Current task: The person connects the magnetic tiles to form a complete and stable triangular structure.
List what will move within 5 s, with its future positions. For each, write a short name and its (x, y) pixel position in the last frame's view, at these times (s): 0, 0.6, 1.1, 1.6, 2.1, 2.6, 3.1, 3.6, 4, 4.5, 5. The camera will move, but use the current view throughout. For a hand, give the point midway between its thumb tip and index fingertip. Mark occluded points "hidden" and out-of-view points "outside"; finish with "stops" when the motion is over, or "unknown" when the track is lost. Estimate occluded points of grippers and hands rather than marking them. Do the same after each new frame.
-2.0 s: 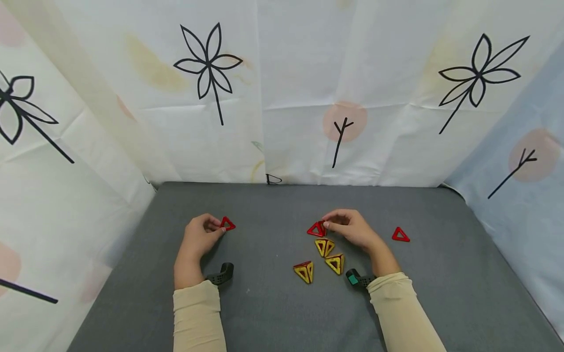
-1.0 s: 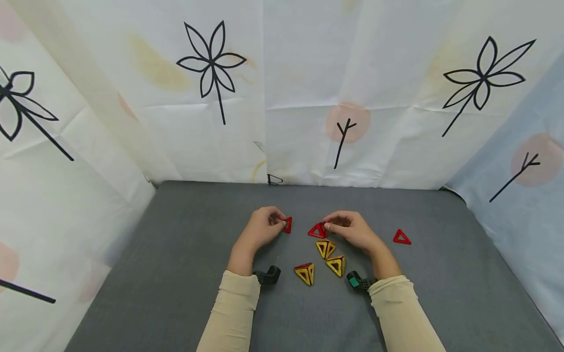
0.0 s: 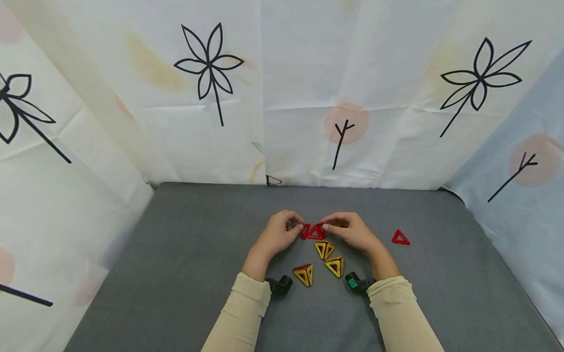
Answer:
left hand: (302, 227) (304, 227) (307, 229) (309, 231) (312, 232) (314, 232) (314, 233) (313, 233) (309, 230) stops
right hand: (322, 226) (322, 227) (321, 226) (319, 227) (317, 228) (316, 230) (316, 233) (318, 229) (338, 219) (374, 218) (394, 234)

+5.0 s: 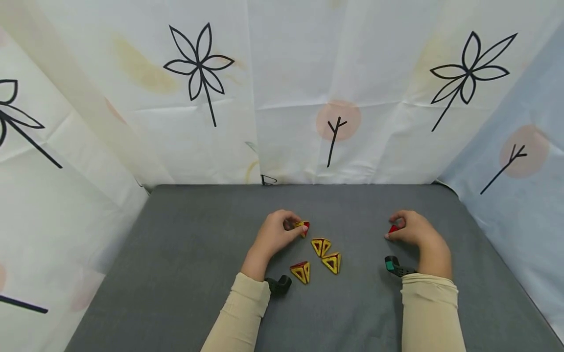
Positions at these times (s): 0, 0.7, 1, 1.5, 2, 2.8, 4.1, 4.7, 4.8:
red and yellow triangular magnetic tile: (395, 230) (376, 219) (358, 219) (352, 218) (345, 219) (325, 224) (312, 226) stops
right hand: (390, 229) (369, 221) (354, 223) (351, 219) (348, 217) (327, 221) (308, 227) stops

